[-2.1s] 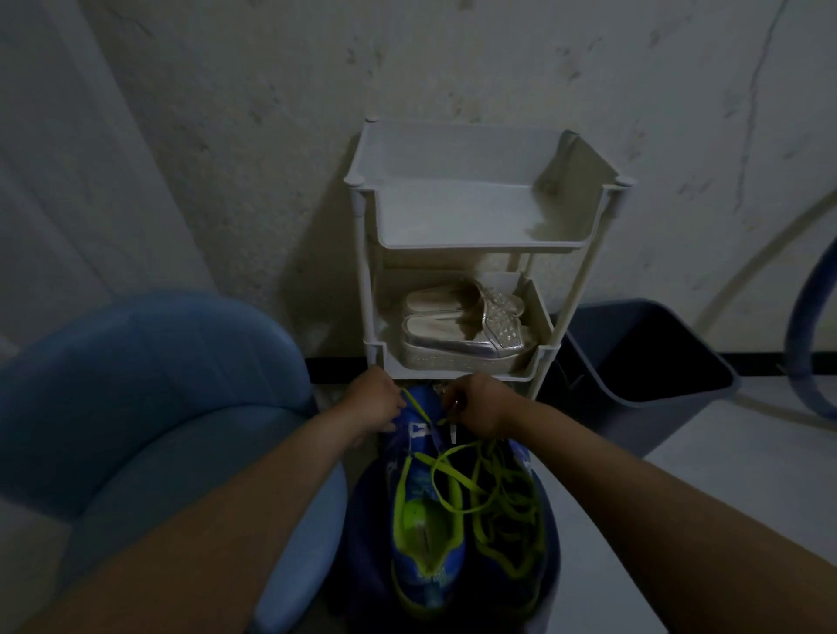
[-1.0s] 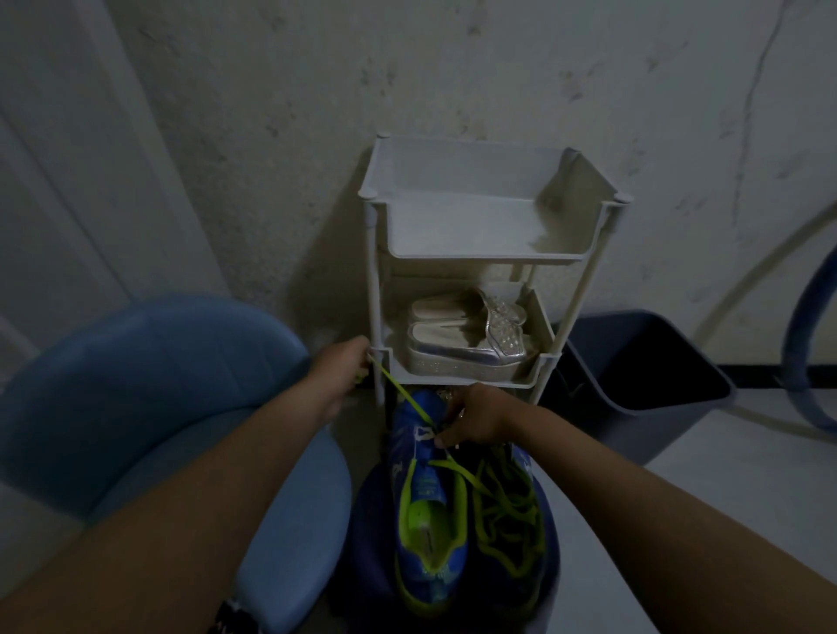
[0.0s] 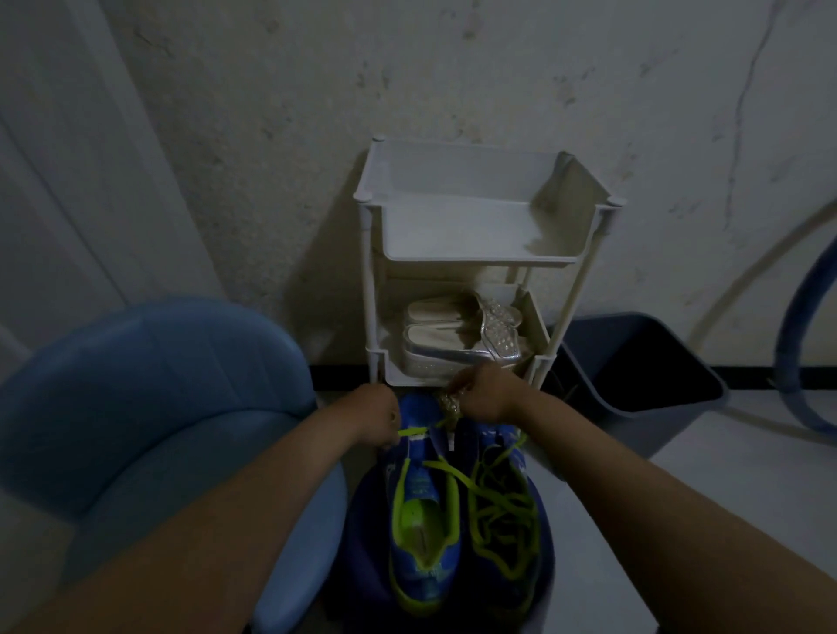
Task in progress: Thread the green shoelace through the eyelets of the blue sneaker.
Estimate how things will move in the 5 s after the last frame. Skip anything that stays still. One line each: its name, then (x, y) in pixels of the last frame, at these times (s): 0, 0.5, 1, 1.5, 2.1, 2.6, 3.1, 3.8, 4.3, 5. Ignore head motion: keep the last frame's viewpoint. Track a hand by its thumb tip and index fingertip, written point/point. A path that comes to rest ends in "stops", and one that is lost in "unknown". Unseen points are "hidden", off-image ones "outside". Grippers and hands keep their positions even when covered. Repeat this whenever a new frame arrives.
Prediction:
green shoelace: (426, 434) (412, 413) (416, 428) (414, 422) (405, 418) (395, 424) (409, 438) (399, 428) (434, 440) (432, 444)
left hand: (393, 437)/(386, 440) (344, 345)/(342, 362) (387, 392)/(375, 385) (338, 392)/(330, 393) (329, 357)/(322, 370) (359, 424)/(357, 426) (383, 443)/(390, 450) (352, 395)/(344, 392) (451, 371)/(456, 362) (404, 345)/(416, 336)
right hand: (459, 401)/(452, 393) (421, 448)/(429, 419) (476, 396)/(480, 401) (479, 401)/(490, 399) (437, 433)/(438, 424) (409, 428)/(421, 427) (428, 458)/(425, 411) (442, 393)/(442, 401) (455, 344)/(445, 342) (429, 368)/(423, 374)

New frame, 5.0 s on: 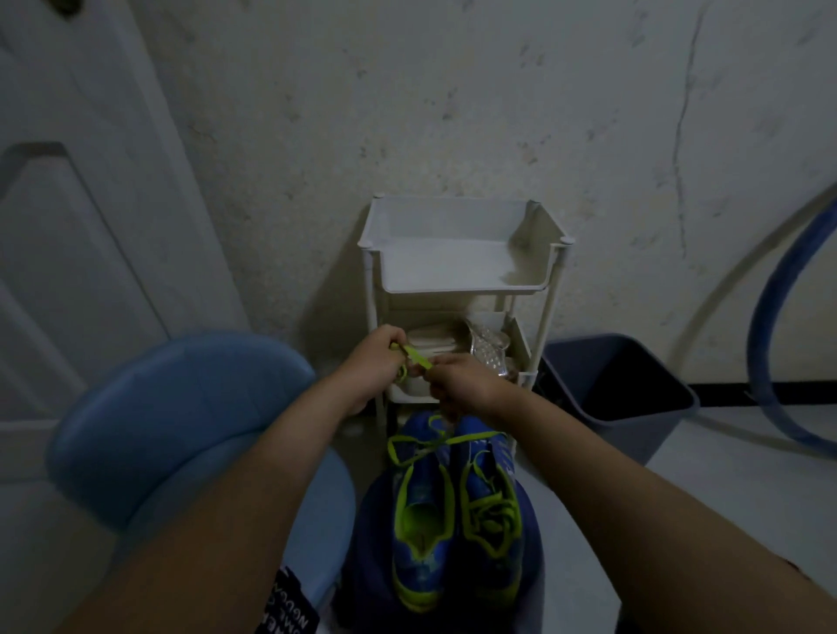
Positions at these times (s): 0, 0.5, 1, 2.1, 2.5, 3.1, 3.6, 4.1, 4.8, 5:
green shoelace: (425, 442) (429, 418) (434, 417) (424, 447) (422, 446) (489, 431) stops
left hand: (401, 361)/(410, 352) (393, 390)/(390, 406) (401, 401)/(409, 409) (418, 438)/(410, 441) (407, 449)/(401, 458) (404, 446)/(411, 446) (402, 443)/(408, 441) (403, 448)/(408, 445) (405, 448)/(405, 453) (395, 428)/(402, 443)
right hand: (421, 378)/(416, 385) (484, 415)/(491, 402) (433, 400)/(433, 417) (424, 425)/(423, 426) (432, 436)/(434, 433) (421, 435)/(428, 442) (426, 433)/(438, 427) (429, 437)/(437, 433) (423, 436)/(431, 435) (420, 437)/(430, 434)

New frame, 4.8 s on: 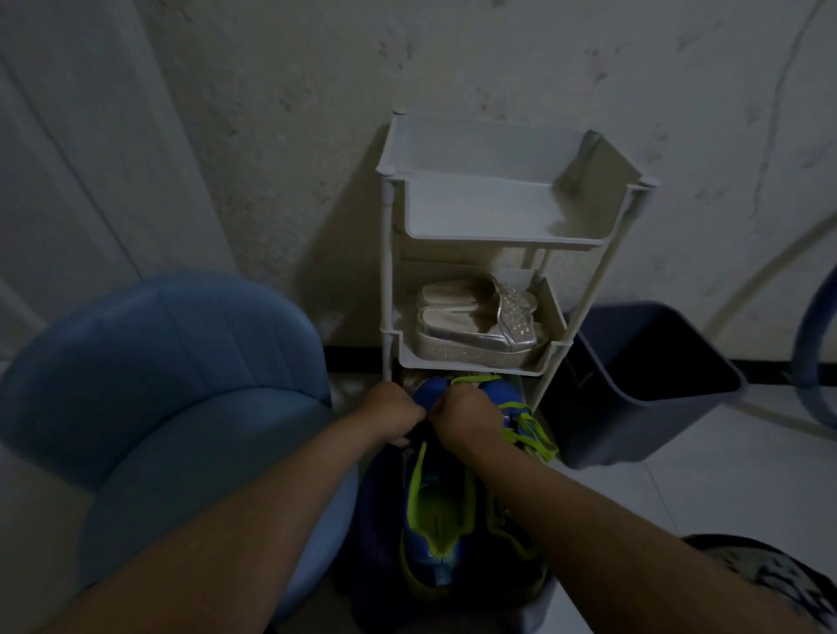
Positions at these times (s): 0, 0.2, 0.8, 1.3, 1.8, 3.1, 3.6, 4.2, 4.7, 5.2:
green shoelace: (513, 408) (512, 407) (510, 405) (411, 409) (401, 392) (390, 407) (394, 405) (394, 405) (398, 409) (388, 416)
left hand: (417, 421)/(418, 426) (407, 398)/(414, 415) (399, 407)/(401, 411) (377, 358)/(375, 353) (358, 353)/(361, 365) (354, 330)/(354, 350) (359, 382)/(344, 395) (352, 382)/(339, 393) (338, 400)/(326, 400) (359, 360)/(371, 368)
right hand: (438, 407)/(446, 406) (435, 408)/(445, 405) (431, 413)/(438, 412) (452, 404)/(443, 390) (431, 430)/(434, 400) (452, 427)/(438, 392) (453, 431)/(446, 400) (469, 408)/(477, 392) (479, 405)/(488, 390) (471, 406)/(484, 412)

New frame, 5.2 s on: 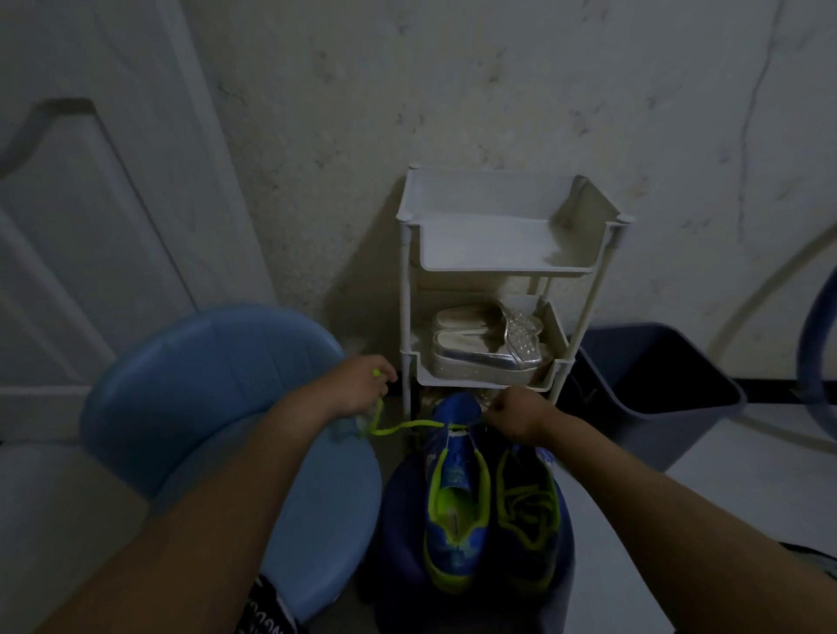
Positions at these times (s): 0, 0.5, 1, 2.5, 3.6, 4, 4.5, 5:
green shoelace: (408, 425) (402, 450) (463, 358) (546, 232) (444, 483) (453, 485) (401, 459) (393, 481)
left hand: (383, 375)/(393, 382) (450, 417)/(449, 406) (434, 317)/(420, 334) outside (371, 404)/(365, 401) (466, 438)/(477, 419) (447, 401)/(420, 415) (456, 440)/(446, 415)
right hand: (482, 417)/(494, 423) (448, 362)/(456, 378) (463, 325)/(465, 334) outside/(515, 2) (479, 391)/(488, 405) (478, 424)/(483, 421) (476, 421)/(482, 417) (495, 414)/(500, 412)

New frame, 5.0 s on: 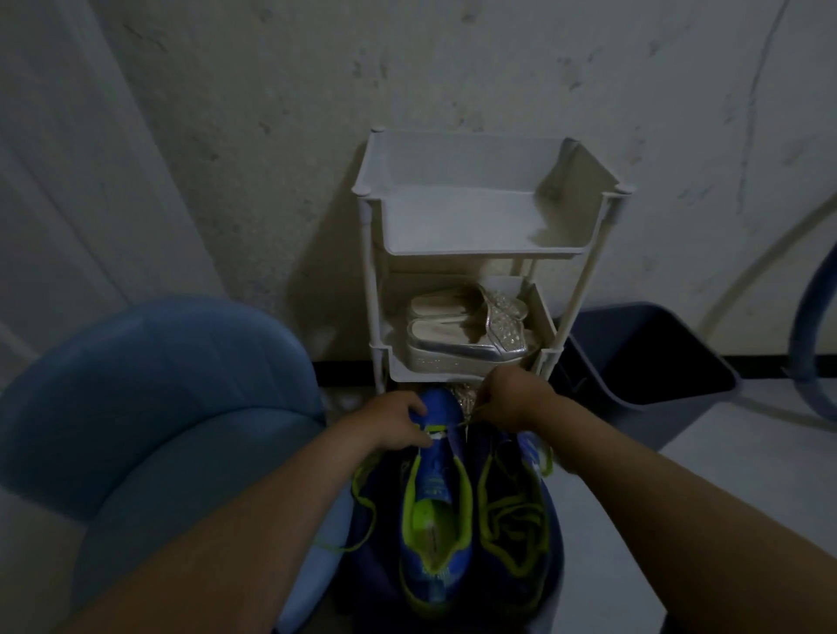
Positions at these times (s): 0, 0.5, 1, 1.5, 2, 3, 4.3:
green shoelace: (364, 494) (365, 501) (364, 502) (365, 501) (364, 500) (365, 500) (393, 436)
left hand: (433, 444)/(423, 415) (428, 443)/(408, 442) (420, 448)/(413, 440) (419, 451)/(414, 443) (421, 450)/(415, 442) (408, 440)/(414, 443) (400, 352)/(409, 364)
right hand: (476, 414)/(482, 410) (448, 388)/(449, 397) (431, 415)/(430, 411) (426, 432)/(434, 426) (427, 435)/(435, 434) (425, 430)/(430, 427) (416, 400)/(413, 404)

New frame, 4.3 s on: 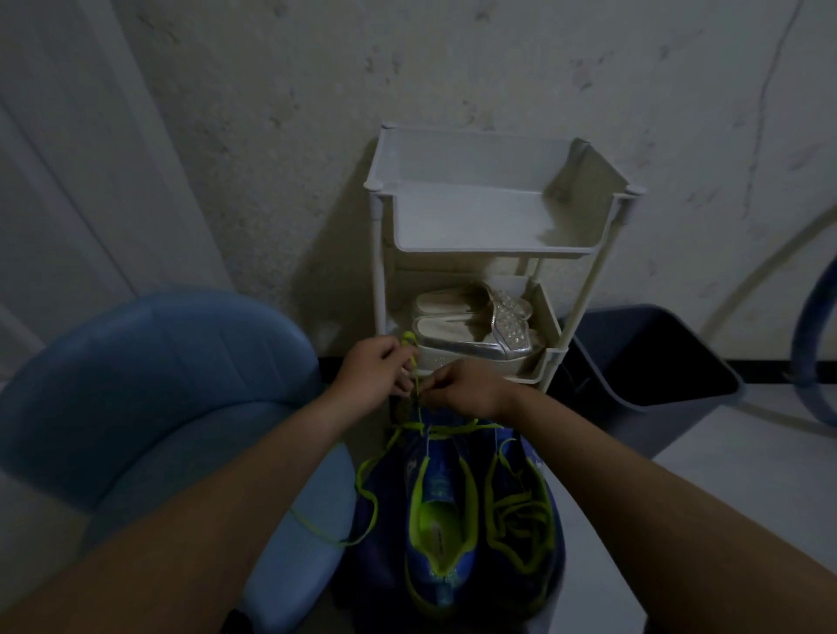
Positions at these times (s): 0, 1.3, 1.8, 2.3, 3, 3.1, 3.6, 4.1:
green shoelace: (399, 431) (402, 427) (409, 424) (397, 429) (355, 489) (358, 489) (377, 453) (417, 388)
left hand: (407, 348)/(415, 361) (401, 376)/(417, 375) (407, 359)/(416, 378) (383, 374)/(391, 380) (314, 448)/(323, 430) (343, 428)/(364, 413) (402, 402)/(410, 408) (394, 317)/(406, 317)
right hand: (422, 396)/(419, 400) (416, 372)/(425, 384) (433, 384)/(418, 388) (460, 403)/(426, 404) (401, 431)/(396, 417) (404, 432)/(392, 417) (397, 385)/(396, 363) (409, 385)/(428, 358)

